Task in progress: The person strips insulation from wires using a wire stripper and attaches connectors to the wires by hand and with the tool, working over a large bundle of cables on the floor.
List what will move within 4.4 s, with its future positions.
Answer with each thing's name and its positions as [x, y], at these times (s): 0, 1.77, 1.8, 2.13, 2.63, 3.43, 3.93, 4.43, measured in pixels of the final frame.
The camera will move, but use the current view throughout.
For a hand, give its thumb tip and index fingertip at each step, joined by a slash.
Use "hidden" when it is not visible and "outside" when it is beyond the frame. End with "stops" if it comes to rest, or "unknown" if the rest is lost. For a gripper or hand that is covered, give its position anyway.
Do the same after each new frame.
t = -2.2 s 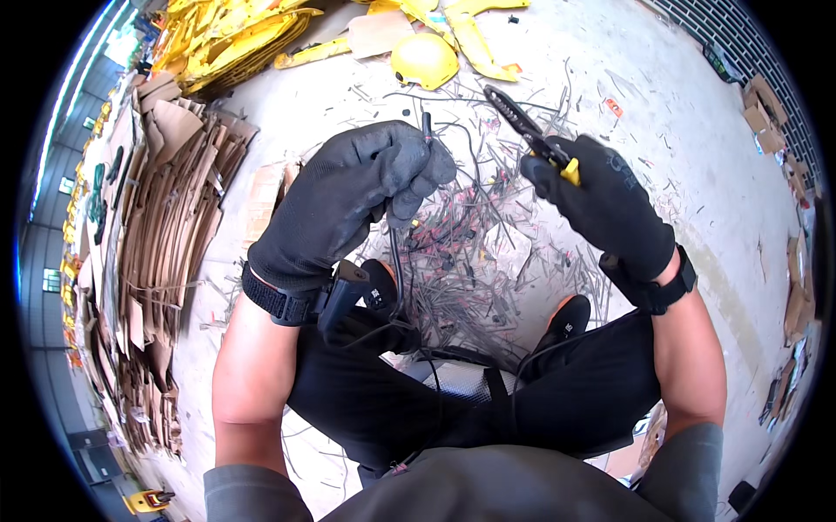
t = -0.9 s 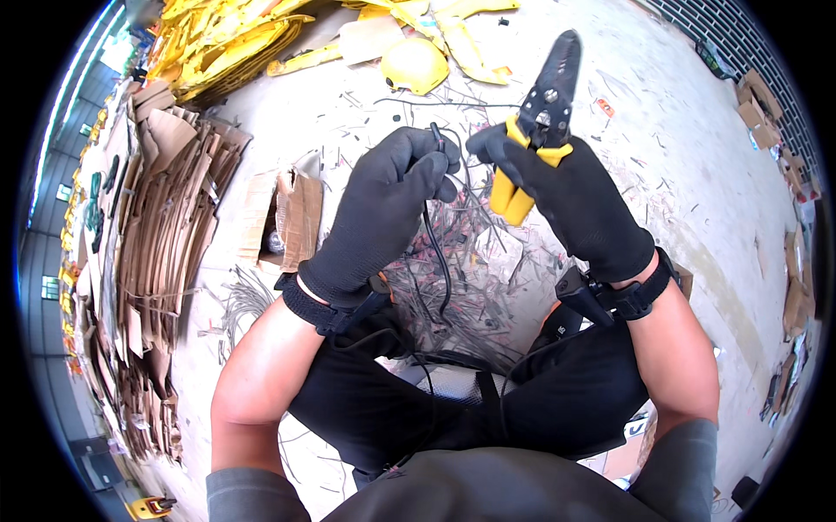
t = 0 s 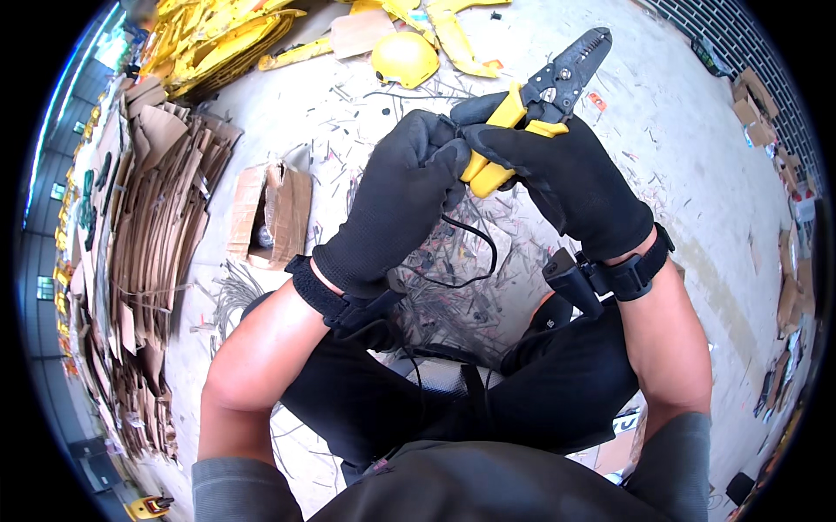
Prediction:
yellow-handled wire stripper: [538, 107] [502, 116] [512, 110] [531, 105] [514, 120] [494, 146] [473, 159] [473, 161]
short black cable: [460, 224] [452, 253] [452, 247] [463, 226] [465, 226] [388, 197] [402, 201] [400, 200]
left hand: [460, 145]/[459, 152] [470, 171]/[457, 179] [469, 171]/[459, 179] [468, 157]/[474, 156] [451, 156]/[465, 163] [380, 105]/[407, 125] [398, 121]/[415, 127] [397, 122]/[408, 125]
right hand: [489, 149]/[469, 134] [481, 162]/[479, 149] [481, 161]/[479, 151] [503, 154]/[481, 137] [491, 171]/[464, 126] [477, 178]/[485, 173] [464, 188]/[476, 179] [464, 188]/[478, 182]

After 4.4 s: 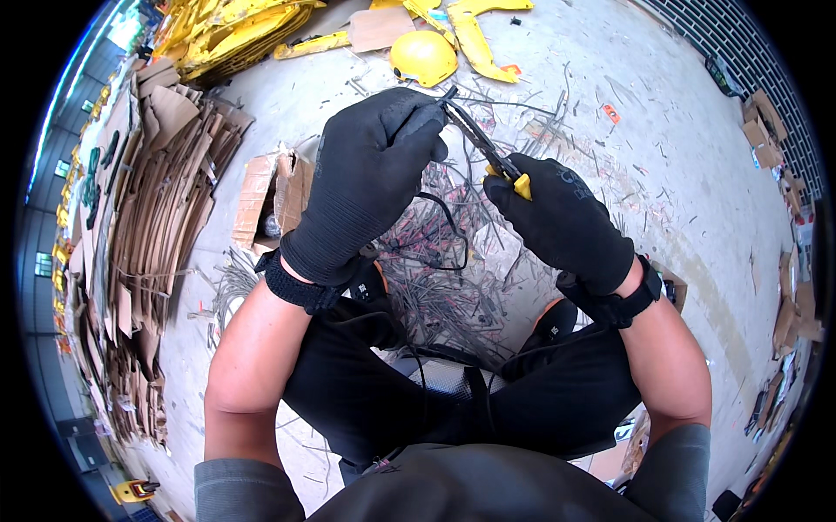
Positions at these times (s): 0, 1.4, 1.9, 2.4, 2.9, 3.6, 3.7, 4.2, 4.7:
yellow-handled wire stripper: [500, 164] [517, 159] [684, 120] [519, 173] [490, 179] [537, 118] [540, 120] [556, 137] [559, 136]
short black cable: [428, 197] [381, 238] [395, 243] [404, 221] [441, 197] [489, 241] [480, 241] [485, 264] [478, 248]
left hand: [433, 119]/[441, 122] [426, 143]/[438, 182] [414, 215]/[413, 244] [422, 127]/[446, 136] [475, 139]/[481, 143] [522, 192]/[525, 182] [519, 190]/[515, 179] [527, 202]/[520, 190] [517, 185]/[504, 195]
right hand: [490, 191]/[503, 185] [534, 182]/[532, 152] [641, 131]/[639, 129] [510, 194]/[519, 184] [467, 201]/[468, 221] [509, 121]/[475, 136] [506, 130]/[487, 138] [524, 151]/[507, 149] [535, 159]/[513, 146]

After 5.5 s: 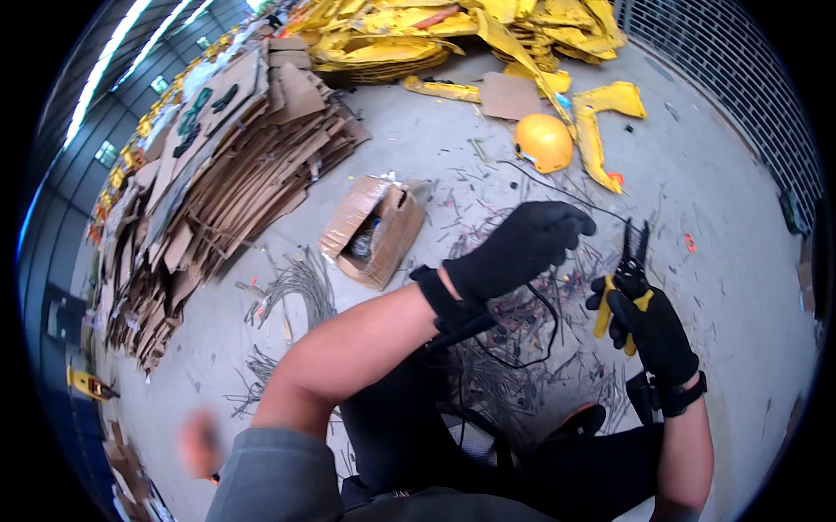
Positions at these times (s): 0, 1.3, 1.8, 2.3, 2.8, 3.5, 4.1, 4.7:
yellow-handled wire stripper: [628, 281] [611, 301] [614, 303] [613, 305] [611, 306] [613, 326] [648, 302] [625, 293]
short black cable: [541, 296] [532, 303] [533, 303] [532, 304] [518, 300] [533, 291] [582, 292] [537, 295]
left hand: [592, 227]/[601, 233] [579, 257]/[588, 240] [581, 258]/[596, 243] [584, 258]/[599, 247] [574, 253]/[587, 244] [580, 257]/[588, 239] [615, 222]/[638, 219] [593, 242]/[591, 243]
right hand: [623, 295]/[609, 295] [605, 323]/[616, 325] [604, 320]/[612, 326] [604, 325]/[610, 336] [599, 326]/[609, 334] [604, 338]/[588, 381] [642, 318]/[625, 372] [616, 310]/[619, 311]

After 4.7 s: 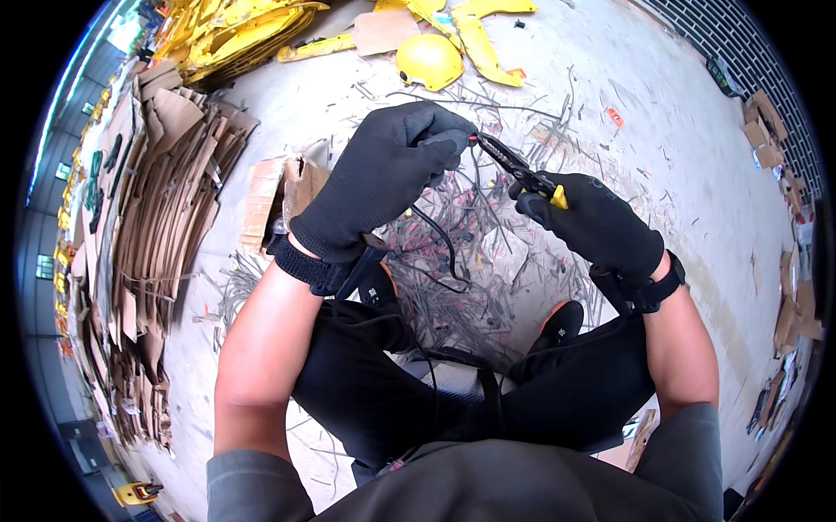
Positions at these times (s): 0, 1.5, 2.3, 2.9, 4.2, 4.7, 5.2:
yellow-handled wire stripper: [533, 181] [507, 204] [579, 278] [586, 174] [564, 154] [588, 152] [552, 157]
short black cable: [423, 215] [400, 202] [504, 258] [496, 235] [505, 257] [478, 215] [444, 244]
left hand: [464, 136]/[468, 139] [444, 120]/[447, 127] [491, 256]/[480, 261] [510, 195]/[511, 179] [514, 218]/[509, 203] [486, 148]/[505, 163] [482, 163]/[490, 180]
right hand: [528, 201]/[535, 202] [497, 231]/[487, 256] [596, 312]/[594, 308] [559, 207]/[537, 205] [551, 185]/[525, 169] [574, 177]/[569, 145] [584, 168]/[567, 122]

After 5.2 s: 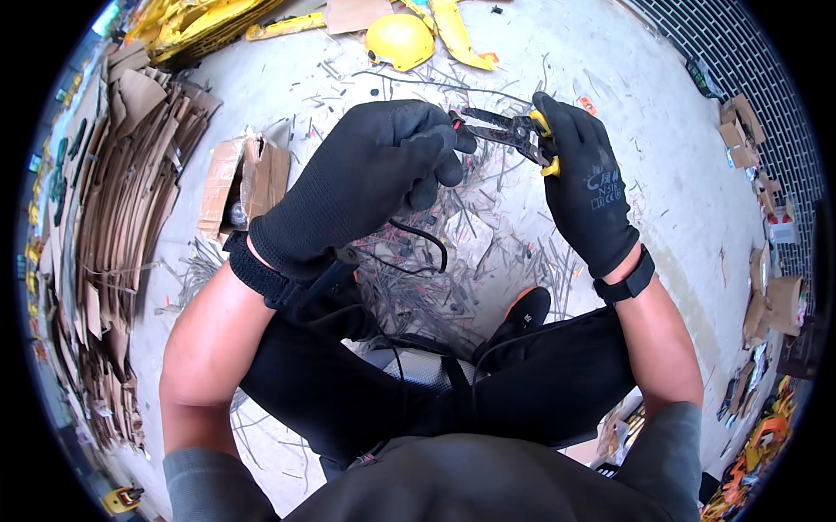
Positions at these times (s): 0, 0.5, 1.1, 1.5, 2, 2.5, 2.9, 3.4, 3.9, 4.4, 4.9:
yellow-handled wire stripper: [525, 137] [527, 139] [608, 128] [542, 157] [527, 152] [524, 157] [526, 162] [518, 183] [519, 193] [521, 193] [527, 185]
short black cable: [405, 227] [406, 228] [407, 224] [426, 206] [401, 236] [396, 245] [387, 248] [373, 257] [383, 261] [389, 234] [407, 234]
left hand: [450, 138]/[458, 158] [467, 141]/[472, 155] [459, 158]/[468, 164] [451, 118]/[462, 147] [430, 124]/[430, 179] [425, 167]/[447, 132] [427, 152]/[442, 170] [427, 179]/[431, 190] [443, 185]/[421, 217] [416, 173]/[423, 182] [453, 175]/[458, 181]
right hand: [558, 150]/[543, 101] [557, 145]/[547, 115] [594, 141]/[595, 151] [548, 176]/[543, 146] [551, 155]/[547, 110] [552, 158]/[545, 124] [555, 154]/[547, 129] [555, 171]/[541, 147] [544, 194]/[539, 168] [523, 213]/[521, 182] [516, 207]/[516, 186]

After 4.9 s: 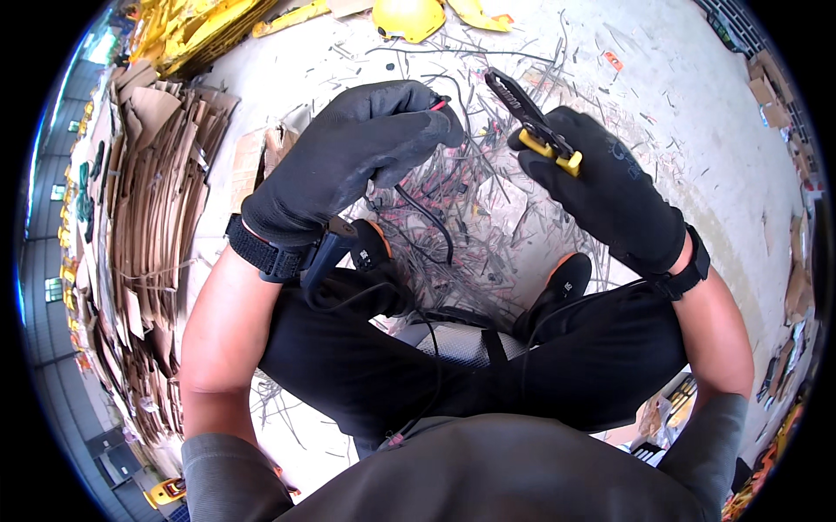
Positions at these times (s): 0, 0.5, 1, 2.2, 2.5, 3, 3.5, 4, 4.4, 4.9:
yellow-handled wire stripper: [542, 136] [558, 98] [551, 102] [555, 89] [550, 98] [545, 104] [541, 115] [538, 134] [538, 164] [537, 149]
short black cable: [408, 198] [493, 205] [492, 220] [393, 187] [389, 193] [372, 199] [369, 201] [366, 204] [377, 201] [386, 197]
left hand: [447, 127]/[460, 136] [508, 173]/[509, 141] [503, 182]/[501, 136] [422, 88]/[437, 98] [428, 102]/[441, 109] [425, 102]/[427, 120] [420, 106]/[429, 121] [436, 122]/[430, 134] [435, 127]/[441, 129] [435, 125]/[429, 138]
right hand: [533, 161]/[530, 138] [516, 127]/[505, 133] [519, 139]/[503, 141] [603, 105]/[560, 42] [590, 102]/[557, 47] [592, 112]/[557, 61] [575, 116]/[556, 81] [566, 147]/[550, 114] [531, 204]/[531, 188] [553, 167]/[539, 135]

